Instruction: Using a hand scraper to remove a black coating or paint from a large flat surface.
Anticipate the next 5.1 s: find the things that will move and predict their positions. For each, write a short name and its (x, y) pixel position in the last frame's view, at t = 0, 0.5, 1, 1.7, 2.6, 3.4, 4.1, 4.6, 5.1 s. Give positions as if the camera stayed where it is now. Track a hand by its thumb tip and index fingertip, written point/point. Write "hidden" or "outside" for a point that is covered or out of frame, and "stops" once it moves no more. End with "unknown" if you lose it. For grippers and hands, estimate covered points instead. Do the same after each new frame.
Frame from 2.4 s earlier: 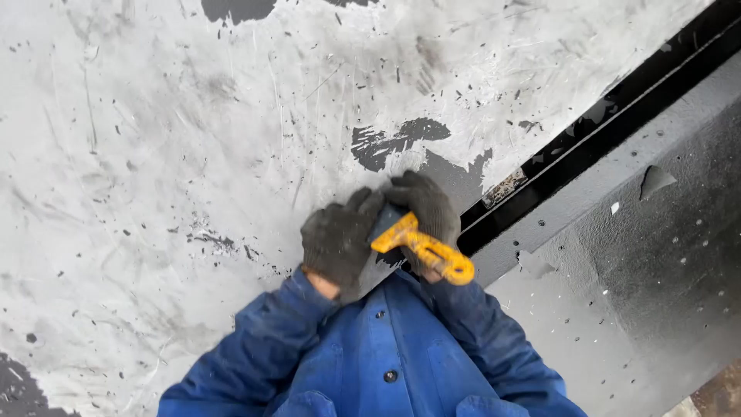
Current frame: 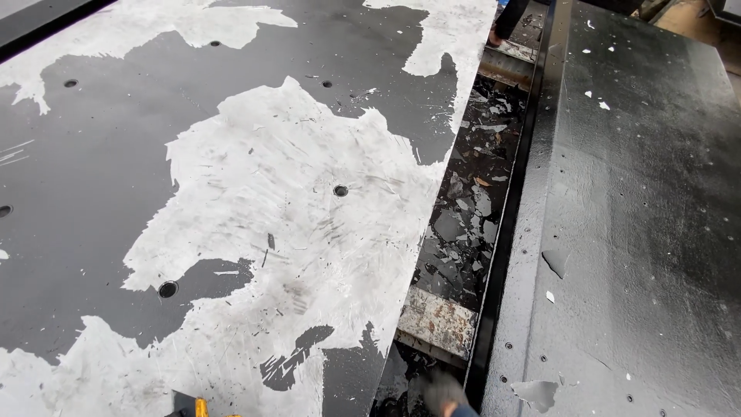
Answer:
yellow-handled metal scraper: hidden hidden (221, 409) outside outside (328, 393) (328, 377) (334, 376) (335, 379)

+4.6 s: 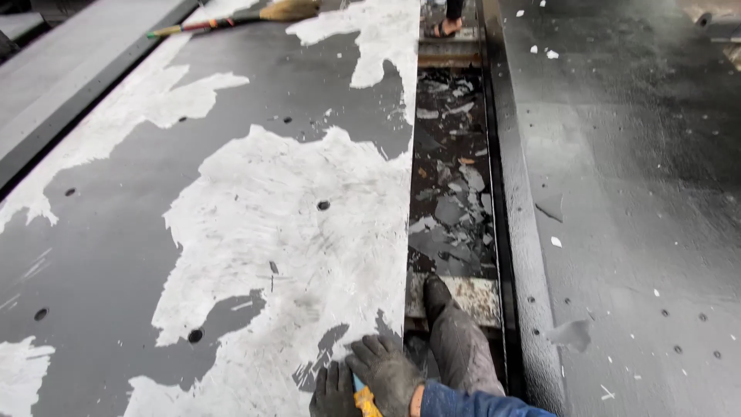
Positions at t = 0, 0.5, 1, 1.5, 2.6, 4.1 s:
yellow-handled metal scraper: (364, 396) (364, 398) (363, 399) (365, 398) (369, 408) (372, 413)
left hand: (345, 386)/(343, 365) (347, 389)/(344, 367) (348, 388)/(345, 366) (350, 393)/(347, 364) (349, 396)/(341, 368) (355, 404)/(349, 374)

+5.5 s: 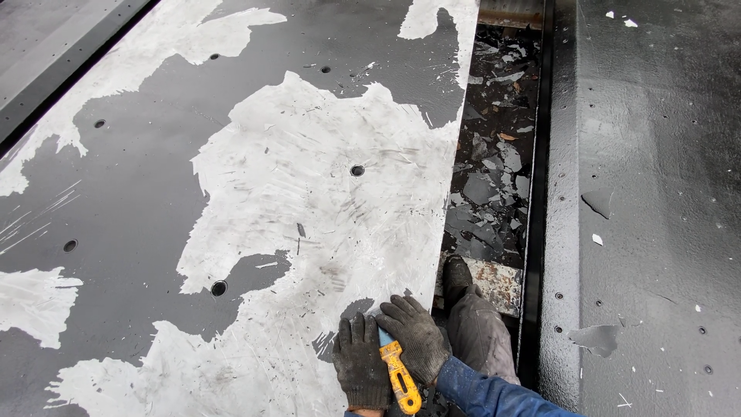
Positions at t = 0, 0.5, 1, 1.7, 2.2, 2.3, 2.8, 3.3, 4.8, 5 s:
yellow-handled metal scraper: (391, 356) (393, 355) (392, 353) (392, 349) (391, 348) (391, 350) (391, 352) (400, 379) (392, 370) (387, 367)
left hand: (375, 347)/(369, 319) (376, 346)/(370, 318) (378, 344)/(370, 317) (374, 342)/(369, 315) (375, 340)/(368, 313) (374, 342)/(368, 314) (373, 344)/(367, 317) (379, 374)/(378, 336) (381, 364)/(370, 329) (383, 365)/(369, 328)
right hand: (385, 344)/(379, 317) (387, 343)/(381, 316) (387, 346)/(381, 317) (385, 338)/(380, 314) (387, 339)/(379, 313) (387, 339)/(379, 314) (385, 341)/(377, 316) (406, 359)/(377, 334) (395, 340)/(386, 332) (369, 330)/(383, 323)

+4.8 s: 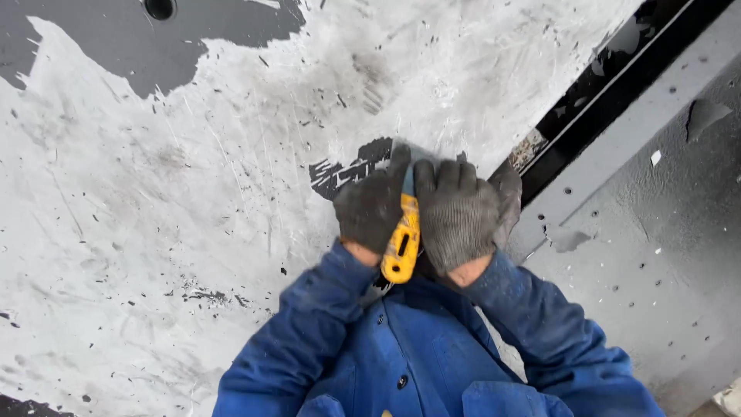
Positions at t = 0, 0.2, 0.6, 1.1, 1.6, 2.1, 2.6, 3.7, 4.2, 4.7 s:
yellow-handled metal scraper: (409, 211) (414, 217) (417, 212) (415, 214) (411, 203) (408, 230) (418, 223) (429, 207) (430, 193) (538, 82)
left hand: (390, 187)/(402, 142) (397, 195)/(405, 146) (408, 187)/(404, 144) (417, 191)/(415, 173) (410, 180)/(402, 159) (383, 223)/(379, 183) (394, 231)/(388, 170) (404, 200)/(386, 165) (421, 209)/(399, 167) (304, 119)/(257, 90)
right hand: (432, 181)/(429, 167) (422, 170)/(448, 172) (425, 191)/(430, 173) (420, 188)/(442, 187) (411, 168)/(448, 175) (397, 201)/(398, 187) (408, 207)/(394, 184) (397, 189)/(395, 167) (409, 190)/(407, 162) (481, 89)/(507, 100)

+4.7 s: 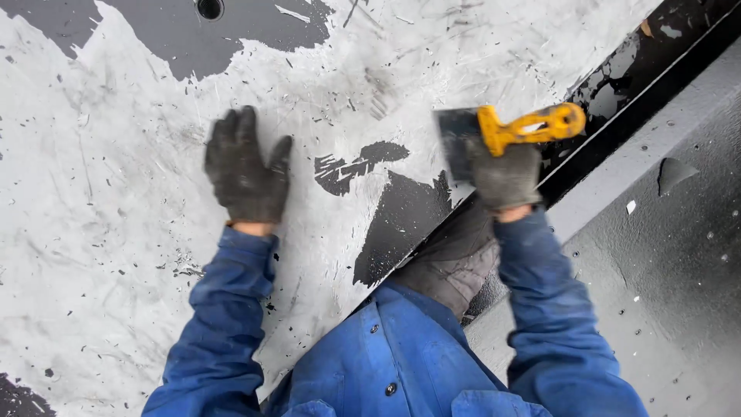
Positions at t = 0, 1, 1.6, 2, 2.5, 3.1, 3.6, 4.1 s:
yellow-handled metal scraper: (498, 132) (443, 102) (503, 81) (466, 115) (469, 107) (457, 117) (461, 117) (481, 98)
left hand: (297, 139)/(261, 110) (291, 118)/(255, 92) (277, 114)/(231, 90) (272, 118)/(222, 97) (272, 113)/(223, 88) (270, 102)/(226, 80) stops
right hand: (451, 134)/(475, 146) (415, 116)/(419, 130) (461, 103)/(471, 99) (453, 128)/(460, 125) (454, 129)/(457, 134) (436, 137)/(458, 130) (457, 115)/(457, 85) (469, 96)/(478, 87)

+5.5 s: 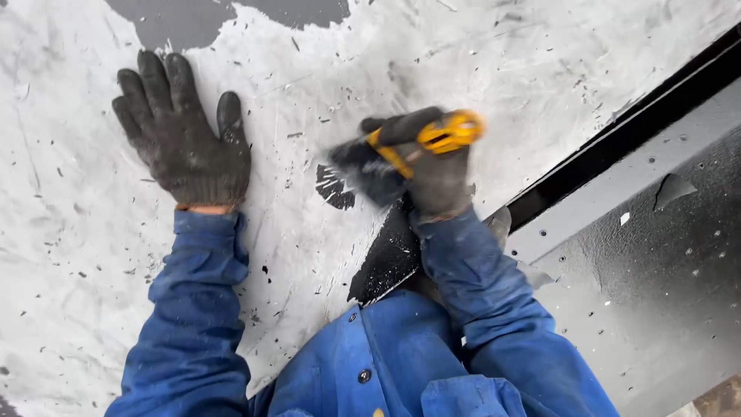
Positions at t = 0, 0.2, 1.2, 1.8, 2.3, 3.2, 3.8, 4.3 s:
yellow-handled metal scraper: (397, 151) (444, 130) (475, 145) (501, 119) (412, 151) (456, 146) (466, 117) (419, 135)
left hand: (239, 87)/(176, 50) (234, 89)/(168, 54) (233, 90)/(170, 54) (221, 92)/(164, 63) (232, 85)/(172, 51) (243, 87)/(178, 53) (227, 100)/(164, 71) (228, 108)/(164, 78)
right hand: (411, 134)/(418, 125) (468, 112)/(465, 96) (481, 111)/(495, 113) (503, 112)/(497, 97) (435, 140)/(441, 125) (463, 120)/(476, 105) (439, 118)/(453, 101) (437, 119)/(441, 105)

